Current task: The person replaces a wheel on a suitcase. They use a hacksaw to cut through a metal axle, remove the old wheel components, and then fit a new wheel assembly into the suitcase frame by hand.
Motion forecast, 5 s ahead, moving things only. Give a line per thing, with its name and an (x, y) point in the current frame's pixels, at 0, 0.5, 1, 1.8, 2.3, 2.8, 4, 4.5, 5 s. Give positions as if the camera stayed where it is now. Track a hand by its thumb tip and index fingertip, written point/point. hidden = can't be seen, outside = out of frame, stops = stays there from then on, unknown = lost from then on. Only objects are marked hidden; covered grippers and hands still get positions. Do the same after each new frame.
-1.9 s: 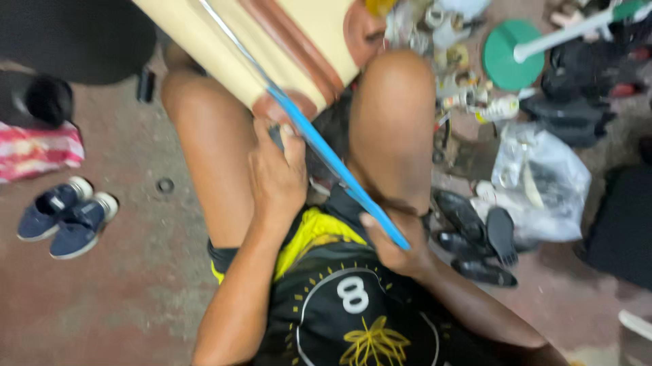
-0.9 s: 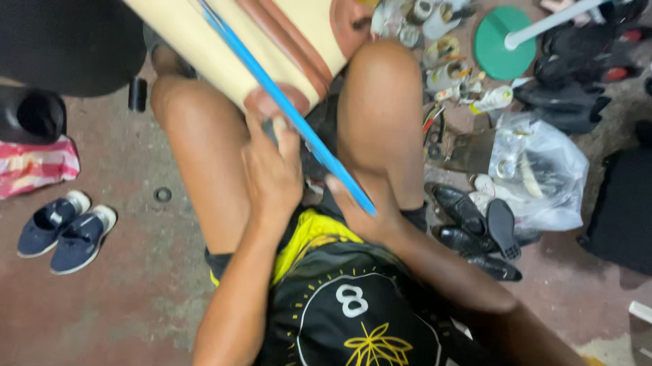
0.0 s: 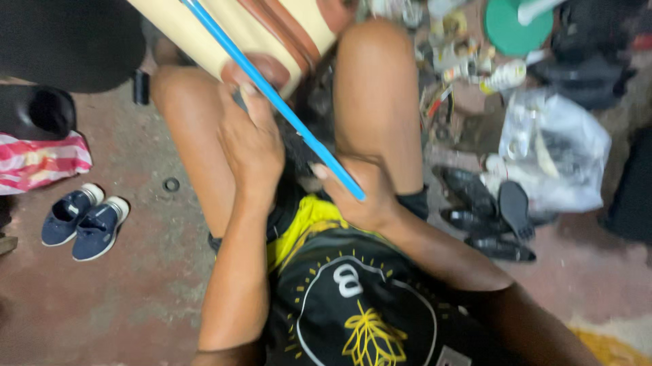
blue hacksaw: (236, 55) (228, 50) (216, 38) (308, 137) (227, 83) (231, 68) (311, 133) (313, 135) (318, 135)
cream suitcase with brown trim: (250, 25) (236, 27) (234, 22) (238, 24) (234, 34) (235, 26) (240, 23) (241, 28) (239, 32)
left hand: (253, 87)/(246, 81) (255, 87)/(232, 74) (258, 89)/(232, 70) (259, 95)/(233, 79) (251, 103)/(243, 100) (255, 101)/(242, 93) (254, 100)/(239, 91) (254, 106)/(235, 96) (257, 98)/(242, 92)
right hand: (333, 182)/(347, 195) (327, 167)/(338, 178) (322, 163)/(333, 172) (370, 210)/(370, 211) (335, 182)/(348, 195) (329, 174)/(342, 184) (386, 224)/(398, 238) (384, 228)/(393, 236) (386, 219)/(391, 225)

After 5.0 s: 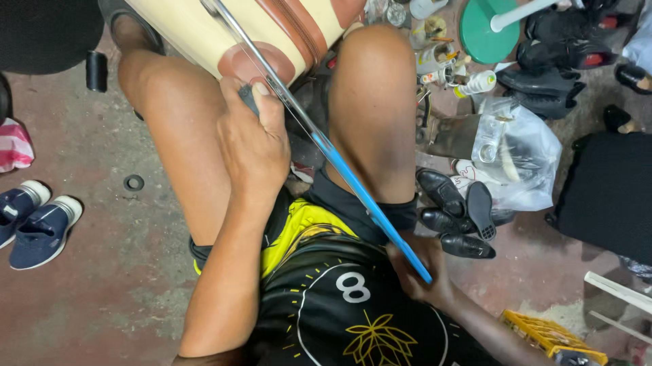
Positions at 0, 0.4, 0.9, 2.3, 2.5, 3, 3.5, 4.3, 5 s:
blue hacksaw: (318, 138) (295, 108) (283, 103) (223, 41) (301, 95) (257, 65) (243, 64) (285, 93) (238, 77)
cream suitcase with brown trim: (255, 24) (257, 33) (243, 9) (252, 25) (247, 25) (239, 11) (241, 20) (236, 18) (235, 24)
left hand: (267, 96)/(248, 87) (263, 94)/(249, 78) (262, 90)/(237, 71) (269, 89)/(247, 70) (271, 87)/(245, 60) (255, 86)/(239, 65) (256, 91)/(232, 75) (258, 95)/(232, 78) (248, 85)/(225, 69)
right hand: (382, 228)/(386, 234) (355, 209)/(361, 215) (354, 199)/(363, 207) (317, 173)/(330, 187) (362, 208)/(370, 220) (335, 185)/(349, 197) (333, 183)/(345, 196) (345, 188)/(344, 186) (336, 187)/(347, 199)

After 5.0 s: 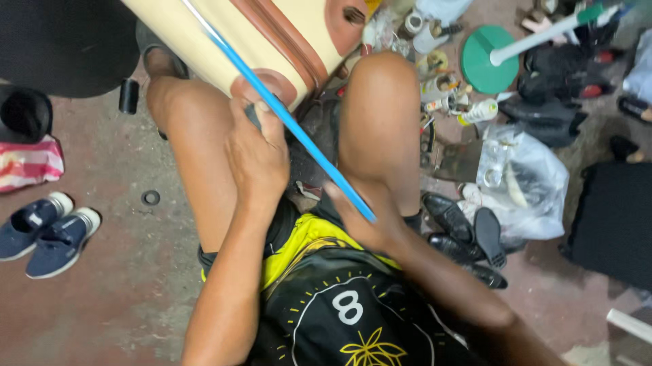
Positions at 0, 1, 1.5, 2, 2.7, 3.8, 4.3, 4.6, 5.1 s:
blue hacksaw: (257, 84) (251, 72) (258, 65) (248, 55) (326, 136) (306, 102) (297, 99) (308, 101) (300, 99)
cream suitcase with brown trim: (260, 36) (260, 23) (265, 26) (262, 21) (273, 20) (282, 10) (270, 17) (267, 22) (274, 18)
left hand: (267, 91)/(247, 75) (265, 80)/(246, 59) (264, 76)/(242, 59) (265, 72)/(248, 57) (269, 80)/(243, 60) (272, 75)/(241, 49) (267, 61)/(242, 43) (271, 62)/(250, 35) (266, 57)/(247, 43)
right hand: (343, 193)/(353, 204) (335, 178)/(344, 188) (340, 183)/(351, 195) (327, 176)/(341, 189) (379, 233)/(384, 240) (354, 184)/(366, 199) (357, 188)/(357, 191) (358, 202)/(366, 217) (363, 198)/(370, 210)

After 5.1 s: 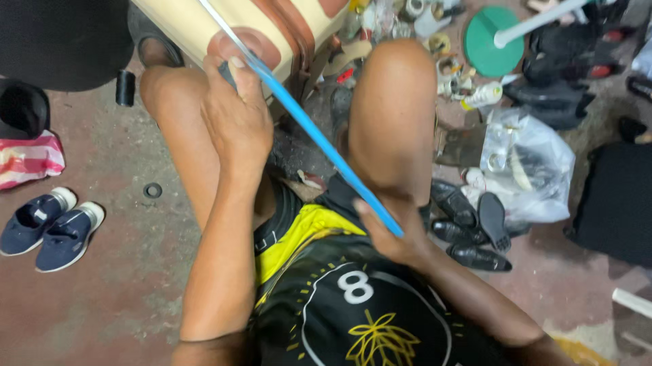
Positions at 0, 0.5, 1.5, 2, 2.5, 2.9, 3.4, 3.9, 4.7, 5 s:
blue hacksaw: (285, 100) (290, 94) (297, 102) (285, 116) (294, 86) (219, 36) (229, 47) (247, 45) (294, 90) (303, 103)
cream suitcase with brown trim: (250, 22) (251, 28) (254, 29) (239, 21) (246, 13) (238, 3) (241, 8) (241, 1) outside (261, 8)
left hand: (244, 62)/(227, 49) (245, 63)/(227, 48) (250, 75)/(232, 56) (233, 63)/(219, 50) (252, 56)/(229, 38) (243, 51)/(227, 39) (235, 48)/(219, 29) (246, 45)/(219, 24) (263, 64)/(235, 42) (258, 64)/(241, 50)
right hand: (356, 193)/(365, 203) (353, 193)/(358, 199) (363, 201)/(376, 216) (363, 206)/(376, 218) (355, 182)/(367, 194) (319, 148)/(325, 154) (319, 159)/(333, 168) (328, 155)/(336, 167) (362, 194)/(364, 203) (365, 210)/(368, 213)

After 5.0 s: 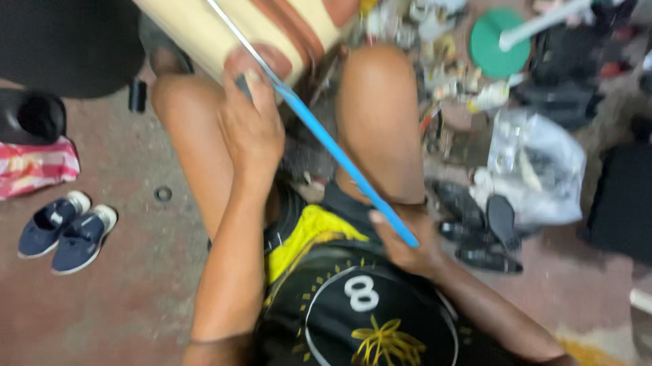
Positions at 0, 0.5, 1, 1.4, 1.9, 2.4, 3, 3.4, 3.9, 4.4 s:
blue hacksaw: (302, 112) (302, 123) (303, 111) (234, 53) (218, 77) (248, 75) (302, 116) (263, 77) (251, 78) (257, 81)
cream suitcase with brown trim: (255, 26) (255, 35) (246, 32) (232, 21) (227, 22) (251, 33) (242, 30) (250, 35) (240, 18) (242, 33)
left hand: (255, 79)/(240, 67) (242, 70)/(228, 58) (241, 63)/(214, 46) (228, 55)/(215, 40) (226, 50)/(218, 36) (229, 58)/(222, 52) (236, 59)/(221, 48) (232, 56)/(220, 47) (231, 60)/(222, 53) (231, 56)/(218, 44)
right hand: (369, 213)/(372, 215) (369, 214)/(375, 222) (374, 215)/(377, 217) (324, 155)/(333, 163) (331, 175)/(335, 181) (327, 166)/(340, 180) (363, 206)/(366, 207) (329, 164)/(341, 177) (327, 171)/(334, 180) (332, 172)/(341, 182)

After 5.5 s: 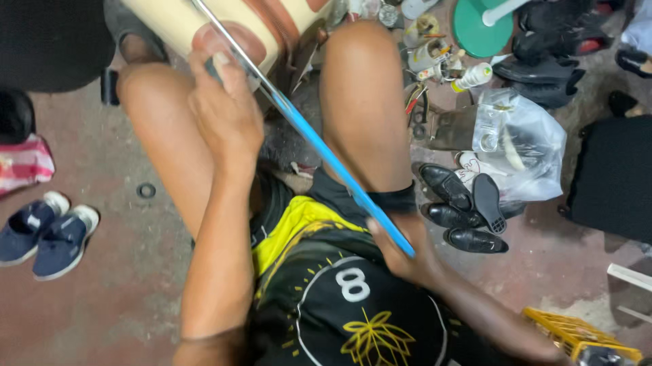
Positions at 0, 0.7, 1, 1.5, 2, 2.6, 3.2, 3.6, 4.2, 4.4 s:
blue hacksaw: (297, 120) (228, 61) (304, 115) (308, 136) (309, 135) (295, 126) (235, 30) (286, 103) (247, 21) (307, 113)
cream suitcase with brown trim: (232, 18) (228, 23) (234, 17) (249, 30) (240, 33) (248, 45) (246, 32) (239, 36) (225, 23) (231, 26)
left hand: (227, 69)/(214, 52) (234, 69)/(216, 54) (238, 70)/(215, 51) (233, 64)/(222, 56) (232, 58)/(219, 48) (233, 52)/(215, 38) (229, 39)/(215, 29) (225, 33)/(216, 20) (242, 40)/(217, 20) (231, 30)/(212, 12)
right hand: (360, 215)/(370, 228) (310, 165)/(318, 173) (364, 215)/(363, 217) (365, 228)/(372, 237) (365, 226)/(370, 232) (355, 211)/(367, 227) (293, 129)/(307, 151) (349, 195)/(349, 193) (299, 127)/(315, 149) (349, 200)/(351, 206)

